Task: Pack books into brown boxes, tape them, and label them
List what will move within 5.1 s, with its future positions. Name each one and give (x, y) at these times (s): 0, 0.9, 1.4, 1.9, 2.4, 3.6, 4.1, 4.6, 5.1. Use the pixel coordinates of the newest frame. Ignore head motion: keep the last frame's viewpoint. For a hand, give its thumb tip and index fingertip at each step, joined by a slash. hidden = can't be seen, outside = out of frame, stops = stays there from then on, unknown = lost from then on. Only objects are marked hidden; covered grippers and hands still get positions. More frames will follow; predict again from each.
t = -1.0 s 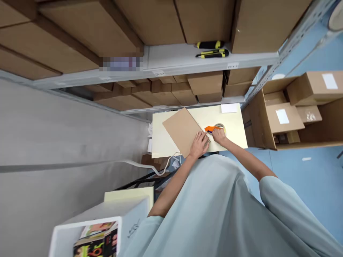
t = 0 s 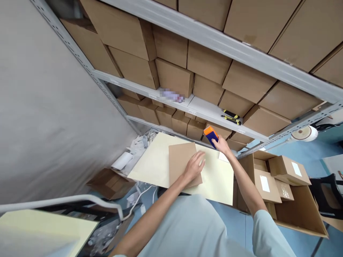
brown cardboard box: (183, 165) (183, 165) (183, 165) (183, 165) (183, 164) (193, 160) (195, 169) (195, 173) (199, 173)
orange and blue tape dispenser: (211, 136) (210, 109) hidden hidden hidden (212, 108) stops
left hand: (204, 160)/(207, 154) (197, 144)/(198, 144) (188, 178)/(187, 173) (196, 182)/(195, 176) (195, 183)/(196, 178) (192, 178)/(196, 181) (165, 167)/(166, 161) (183, 163)/(178, 164) (186, 167)/(182, 163)
right hand: (212, 138)/(214, 138) (213, 113)/(216, 108) (211, 181)/(209, 182) (211, 192)/(210, 191) (203, 168)/(194, 169) (206, 170)/(210, 158) (205, 185)/(206, 168) (211, 177)/(213, 173) (217, 174)/(220, 171)

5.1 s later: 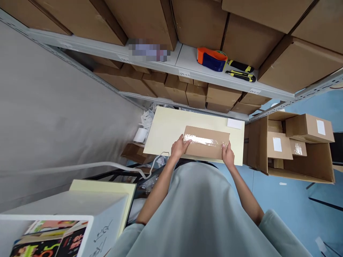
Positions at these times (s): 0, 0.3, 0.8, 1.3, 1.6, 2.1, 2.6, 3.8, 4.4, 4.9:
brown cardboard box: (206, 143) (205, 142) (203, 135) (199, 132) (194, 132) (196, 130) (194, 128) stops
white shipping label: (234, 124) (234, 124) (234, 124) (234, 124) (234, 124) (234, 124) (234, 123) (240, 119) (227, 120) (226, 121)
left hand: (191, 139)/(186, 136) (188, 142)/(186, 134) (180, 143)/(179, 133) (181, 142)/(177, 134) (188, 140)/(175, 126) (230, 130)/(228, 123) (236, 133)/(236, 129) (239, 122)/(238, 117) (229, 119)/(223, 117) (231, 123)/(224, 119)
right hand: (224, 144)/(227, 139) (222, 148)/(222, 145) (212, 152)/(214, 153) (215, 150)/(212, 147) (228, 139)/(226, 136) (228, 127)/(226, 124) (236, 128)/(234, 126) (237, 123)/(239, 116) (228, 125)/(226, 119) (225, 126)/(225, 119)

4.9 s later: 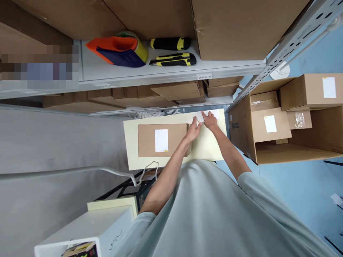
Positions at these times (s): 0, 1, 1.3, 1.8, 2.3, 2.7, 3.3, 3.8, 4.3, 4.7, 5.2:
white shipping label: (199, 118) (154, 175) (122, 175) (63, 195) (36, 204) (46, 200) (78, 186) (84, 183) (80, 187) (75, 189) (75, 188)
left hand: (202, 121)/(197, 115) (144, 162)/(150, 150) (100, 184)/(123, 173) (43, 208)/(81, 193) (18, 210)/(61, 202) (28, 204)/(73, 190) (67, 211)/(90, 200) (68, 207)/(100, 195) (74, 206)/(94, 201) (75, 207)/(90, 205) (76, 207)/(87, 207)
right hand: (204, 120)/(202, 111) (167, 172)/(178, 168) (133, 177)/(152, 171) (79, 195)/(108, 186) (53, 206)/(91, 190) (63, 202)/(99, 187) (95, 188)/(120, 175) (100, 185)/(125, 172) (97, 188)/(122, 176) (94, 190)/(118, 178) (94, 190)/(117, 178)

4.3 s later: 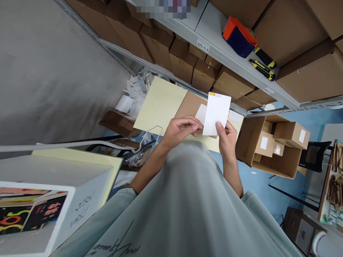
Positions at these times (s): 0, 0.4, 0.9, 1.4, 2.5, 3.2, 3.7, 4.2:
left hand: (201, 126)/(201, 130) (197, 127)/(197, 131) (194, 127)/(194, 132) (192, 128)/(192, 135) (194, 126)/(195, 132) (193, 124)/(194, 123) (200, 132)/(196, 131) (206, 138)/(201, 137)

